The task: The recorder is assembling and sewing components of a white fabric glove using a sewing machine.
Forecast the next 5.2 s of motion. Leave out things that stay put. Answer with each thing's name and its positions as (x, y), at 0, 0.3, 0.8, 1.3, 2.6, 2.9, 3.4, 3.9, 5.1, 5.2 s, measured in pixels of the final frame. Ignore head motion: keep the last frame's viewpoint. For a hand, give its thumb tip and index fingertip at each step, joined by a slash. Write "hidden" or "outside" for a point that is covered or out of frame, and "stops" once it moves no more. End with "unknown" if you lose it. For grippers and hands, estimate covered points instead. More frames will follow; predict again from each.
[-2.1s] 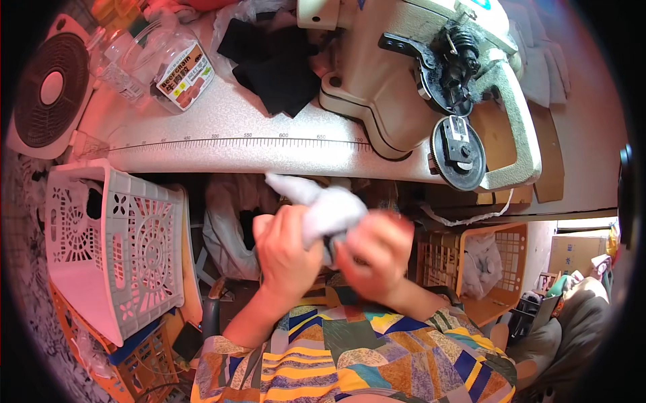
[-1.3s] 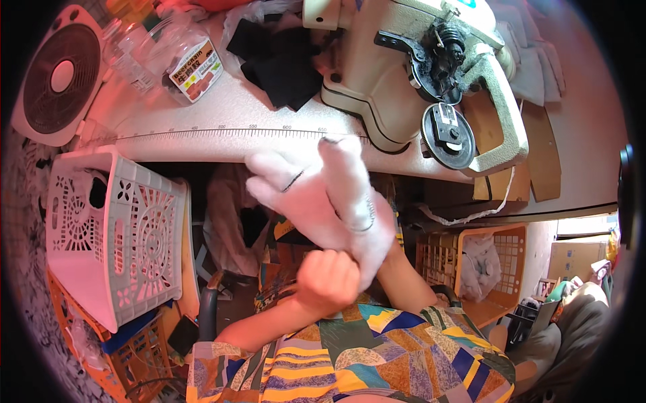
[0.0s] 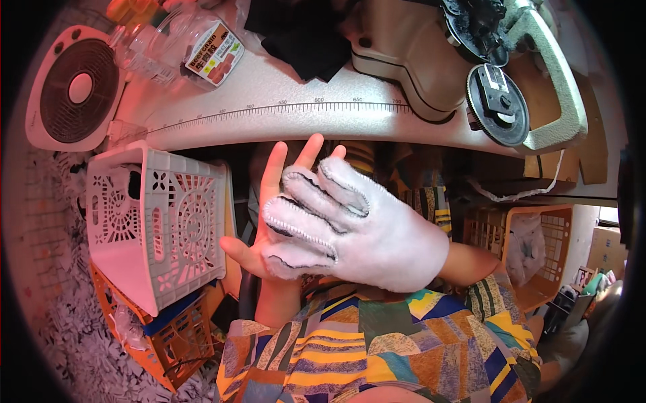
white fleece glove with black inside: (358, 230) (356, 232) (353, 206) (392, 190) (383, 198) (383, 198) (383, 198) (388, 183) (364, 199) (365, 199)
small white label: hidden hidden hidden hidden (317, 78) (311, 78) (380, 152) (443, 213) hidden hidden
left hand: (209, 247)/(280, 141) (218, 259)/(264, 162) (267, 174)/(287, 169) (266, 161)/(264, 157) (291, 47)/(275, 35) (292, 47)/(276, 34) (377, 161)/(374, 163) (390, 224)/(398, 208) (356, 225)/(339, 226) (357, 225)/(339, 227)
right hand: (327, 262)/(285, 251) (322, 271)/(280, 263) (429, 191)/(399, 192) (431, 217)/(418, 202) (324, 89)/(324, 77) (327, 86)/(329, 83) (391, 176)/(395, 164) (444, 215)/(445, 205) (375, 252)/(378, 248) (373, 255)/(378, 251)

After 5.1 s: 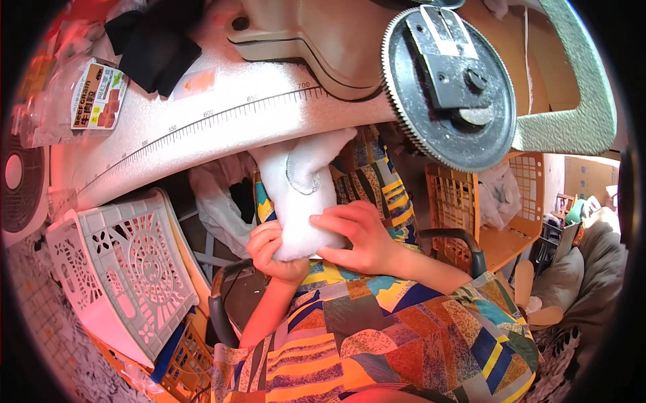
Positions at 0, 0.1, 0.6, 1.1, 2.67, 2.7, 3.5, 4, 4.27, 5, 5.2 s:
white fleece glove with black inside: (303, 196) (303, 197) (308, 189) (319, 185) (342, 84) (334, 82) (425, 55) (436, 122) (363, 206) (542, 187) (542, 187)
left hand: (300, 229)/(280, 239) (301, 229)/(280, 240) (298, 213)/(290, 201) (307, 191)/(306, 190) (323, 62)/(304, 50) (326, 64)/(307, 50) (340, 42)/(324, 72) (323, 87)/(336, 104) (353, 161)/(348, 148) outside outside
right hand: (329, 253)/(330, 249) (328, 256)/(331, 252) (352, 206)/(354, 198) (330, 214)/(332, 199) (436, 63)/(428, 29) (437, 63)/(429, 28) (471, 38)/(462, 39) (399, 120)/(385, 74) (370, 167)/(361, 162) (544, 195)/(547, 183) (566, 170)/(567, 157)

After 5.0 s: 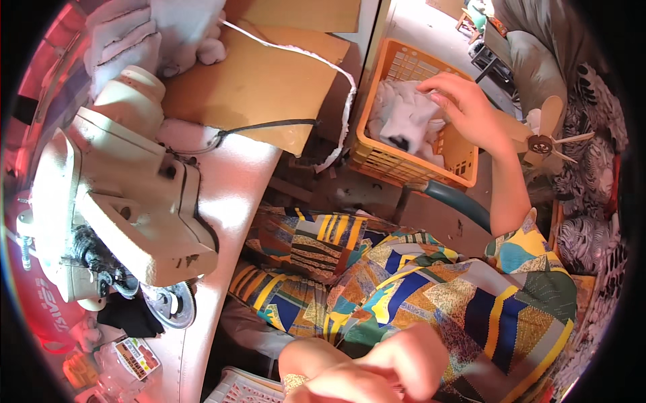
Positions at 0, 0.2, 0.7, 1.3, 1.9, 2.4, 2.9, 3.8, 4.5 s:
white fleece glove with black inside: (187, 28) (187, 28) (187, 28) (135, 27) outside (169, 40) (191, 253) (262, 369) (256, 350)
right hand: (434, 96)/(424, 86) (412, 64)/(398, 53) (208, 11)/outside (208, 17)/outside outside (276, 146)/(223, 197) (193, 326)/(182, 292) outside/(154, 333) outside/(195, 399)

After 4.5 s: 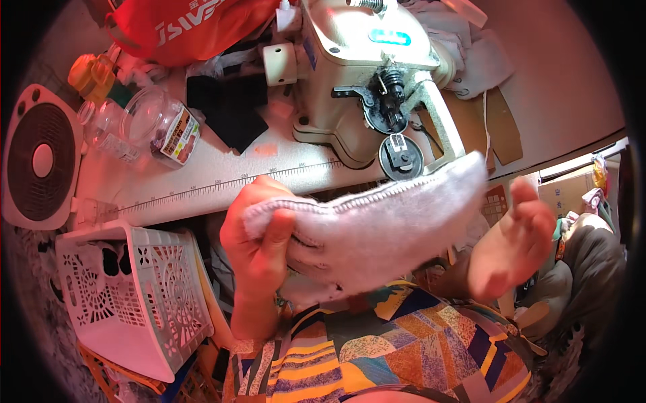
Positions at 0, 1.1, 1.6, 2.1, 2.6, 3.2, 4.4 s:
white fleece glove with black inside: (368, 234) (331, 243) (326, 236) (292, 214) (296, 219) (289, 227) (266, 205)
left hand: (294, 212)/(293, 209) (288, 207)/(281, 214) (262, 201)/(269, 191) (285, 238)/(252, 208) (279, 231)/(255, 207) (354, 341)/(336, 352) (278, 261)/(247, 238)
right hand: (501, 270)/(531, 201) (333, 224)/(339, 218) (345, 207)/(339, 206) (316, 209)/(322, 189) (307, 200)/(302, 189) (297, 221)/(305, 212) (278, 176)/(289, 135)

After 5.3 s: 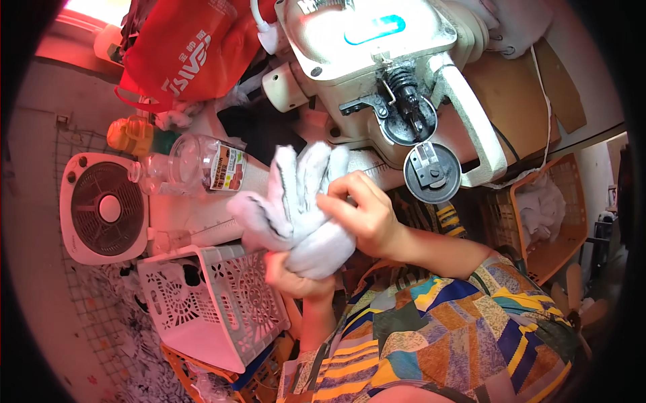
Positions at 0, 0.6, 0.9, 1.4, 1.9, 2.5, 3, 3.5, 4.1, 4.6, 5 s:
white fleece glove with black inside: (303, 217) (331, 232) (333, 245) (336, 248) (314, 226) (342, 227) (337, 239) (330, 227) (338, 233) (359, 239) (355, 234)
left hand: (323, 244)/(290, 250) (319, 266)/(316, 253) (280, 243)/(303, 225) (271, 258)/(301, 229) (321, 221)/(303, 243) (347, 230)/(326, 232) (334, 230)/(323, 218) (347, 239)/(330, 232) (324, 227)/(308, 209) (360, 260)/(350, 253) (368, 254)/(347, 241)
right hand: (336, 215)/(325, 199) (332, 209)/(318, 186) (353, 211)/(334, 210) (358, 210)/(335, 206) (333, 234)/(335, 225) (334, 204)/(323, 179) (364, 259)/(316, 206) (344, 235)/(332, 217) (344, 249)/(313, 203) (341, 211)/(339, 184) (355, 232)/(340, 217)

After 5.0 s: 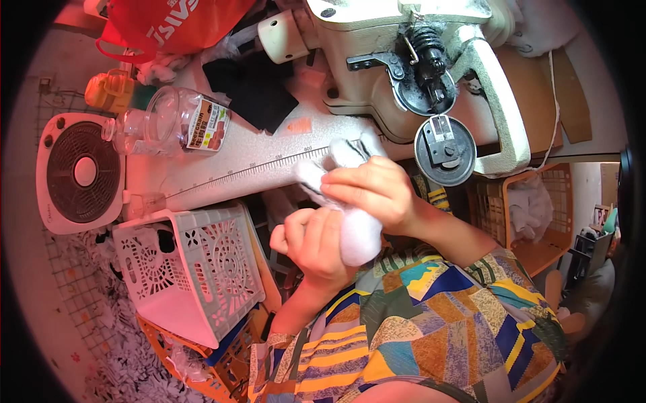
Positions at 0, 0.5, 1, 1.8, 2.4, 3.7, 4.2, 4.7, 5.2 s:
white fleece glove with black inside: (348, 207) (331, 197) (329, 200) (364, 197) (340, 199) (317, 194) (333, 187) (330, 209) (332, 218)
left hand: (360, 230)/(339, 213) (303, 188)/(280, 158) (313, 204)/(303, 192) (375, 213)/(368, 200) (323, 203)/(317, 188) (316, 214)/(287, 214) (363, 230)/(349, 228) (324, 183)/(319, 178) (299, 206)/(294, 201)
right hand: (347, 203)/(334, 186) (336, 221)/(309, 151) (333, 199)/(321, 148) (343, 170)/(348, 113) (338, 194)/(324, 143) (336, 209)/(335, 185) (324, 204)/(341, 193) (338, 242)/(286, 154) (329, 225)/(316, 113)

